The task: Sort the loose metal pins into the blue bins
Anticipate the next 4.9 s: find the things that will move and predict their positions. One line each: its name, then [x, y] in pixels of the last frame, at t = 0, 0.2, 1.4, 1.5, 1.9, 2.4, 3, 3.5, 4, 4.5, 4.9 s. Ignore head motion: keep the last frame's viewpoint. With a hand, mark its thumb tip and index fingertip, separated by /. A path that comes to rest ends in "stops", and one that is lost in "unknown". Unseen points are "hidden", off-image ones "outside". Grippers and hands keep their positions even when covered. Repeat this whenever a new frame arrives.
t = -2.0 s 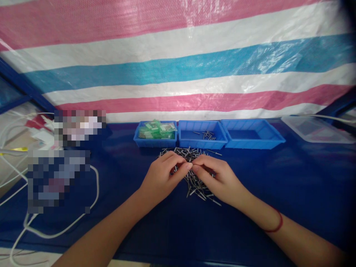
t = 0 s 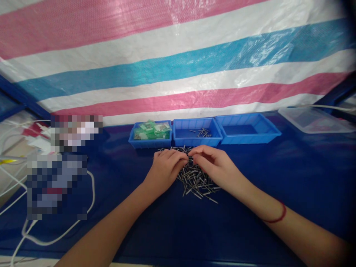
left hand: [186, 162]/[188, 163] [185, 161]/[186, 159] [183, 162]/[188, 163] [182, 160]/[187, 159] [190, 168]/[192, 164] [189, 171]/[189, 172] [187, 170]/[186, 170] [182, 165]/[182, 167] [183, 164]/[185, 168] [187, 166]/[188, 169] [187, 168]/[187, 170]
right hand: [193, 157]/[188, 159] [189, 160]/[186, 165] [190, 164]/[190, 162] [192, 159]/[191, 156] [203, 141]/[203, 125] [198, 150]/[197, 139] [194, 154]/[191, 145] [195, 156]/[192, 154] [187, 163]/[186, 163] [189, 162]/[187, 163] [191, 167]/[184, 168]

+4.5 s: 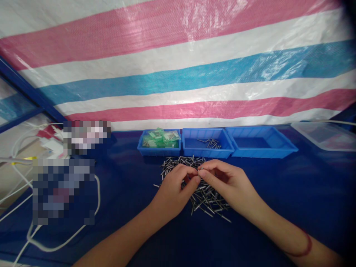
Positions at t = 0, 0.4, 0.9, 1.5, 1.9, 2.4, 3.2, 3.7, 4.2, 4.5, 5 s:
metal pin: [198, 173] [199, 176] [203, 163] hidden hidden hidden hidden hidden hidden hidden hidden
metal pin: hidden hidden hidden hidden hidden hidden [182, 173] [196, 178] [194, 173] [195, 175] [216, 136]
left hand: [199, 178]/[199, 180] [198, 179]/[198, 181] [189, 169]/[190, 163] [173, 163]/[179, 161] [156, 157]/[160, 156] [165, 179]/[164, 179] [180, 175]/[178, 177] [194, 179]/[193, 178] [191, 176]/[192, 174] [192, 177]/[194, 176] [180, 164]/[184, 162]
right hand: [201, 174]/[198, 174] [203, 180]/[196, 179] [208, 163]/[203, 167] [213, 155]/[207, 155] [211, 160]/[204, 161] [208, 163]/[203, 164] [196, 179]/[193, 180] [196, 183]/[194, 189] [199, 177]/[197, 177] [201, 180]/[202, 180] [215, 142]/[217, 141]

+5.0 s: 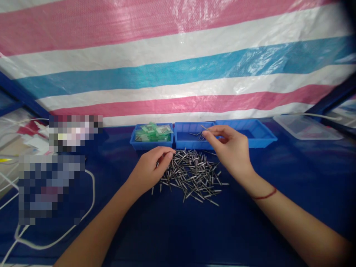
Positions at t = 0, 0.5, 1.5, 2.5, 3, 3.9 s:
metal pin: hidden hidden [185, 165] [188, 169] [205, 129] hidden
left hand: [172, 156]/[176, 154] [181, 179]/[179, 176] [183, 169]/[185, 166] [184, 171]/[191, 170] [182, 168]/[188, 160] [186, 170]/[184, 171]
right hand: [204, 134]/[206, 134] [202, 149]/[200, 144] [187, 169]/[186, 175] [189, 171]/[200, 180] [207, 133]/[202, 140] [196, 157]/[192, 157]

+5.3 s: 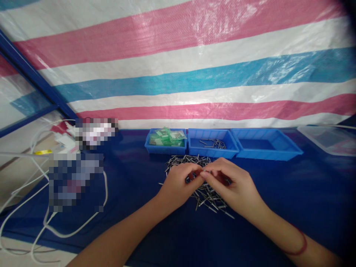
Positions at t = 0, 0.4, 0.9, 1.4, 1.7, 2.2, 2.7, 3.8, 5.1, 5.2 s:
left hand: [206, 177]/[204, 180] [203, 174]/[200, 173] [194, 165]/[194, 166] [203, 184]/[203, 176] [197, 182]/[199, 175] [192, 177]/[195, 176] [195, 178]/[196, 176] [203, 172]/[202, 173] [197, 173]/[199, 172] [194, 172]/[197, 170]
right hand: [205, 175]/[204, 176] [208, 174]/[201, 172] [215, 148]/[210, 151] [220, 149]/[214, 151] [220, 153]/[214, 154] [216, 157]/[210, 161] [214, 160]/[208, 165] [205, 172]/[204, 170] [221, 146]/[215, 148] [218, 151]/[214, 152]

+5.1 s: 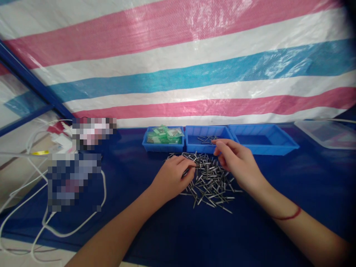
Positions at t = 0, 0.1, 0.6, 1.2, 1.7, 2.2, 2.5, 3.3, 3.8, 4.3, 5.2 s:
left hand: [194, 170]/[196, 169] [192, 169]/[195, 168] [185, 168]/[190, 164] [197, 176]/[196, 172] [194, 174]/[194, 175] [196, 165]/[197, 160] [201, 168]/[199, 162] [197, 165]/[198, 164] [197, 166]/[199, 167] [193, 163]/[196, 156] [186, 170]/[186, 169]
right hand: [217, 142]/[212, 145] [214, 148]/[210, 149] [212, 157]/[207, 152] [209, 160]/[205, 156] [206, 161]/[203, 159] [201, 169]/[198, 169] [202, 167]/[200, 168] [202, 164]/[200, 173] [203, 169]/[201, 167] [210, 151]/[208, 141] [208, 161]/[205, 155]

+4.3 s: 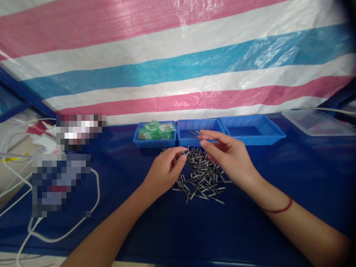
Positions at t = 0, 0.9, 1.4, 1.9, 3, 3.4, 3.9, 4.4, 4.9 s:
metal pin: hidden hidden hidden [187, 152] [192, 157] [190, 161] [191, 158] hidden hidden
left hand: [184, 158]/[187, 151] [178, 165]/[178, 165] [180, 166]/[178, 166] [184, 157]/[185, 154] [190, 163]/[192, 163] [193, 165]/[194, 165] [188, 161]/[186, 161] [175, 154]/[179, 150] [178, 161]/[181, 157]
right hand: [201, 145]/[199, 135] [199, 155]/[196, 149] [196, 159]/[192, 154] [189, 169]/[187, 165] [194, 160]/[193, 160] [194, 164]/[188, 160] [194, 162]/[187, 160] [214, 133]/[210, 144] [208, 142]/[203, 147]

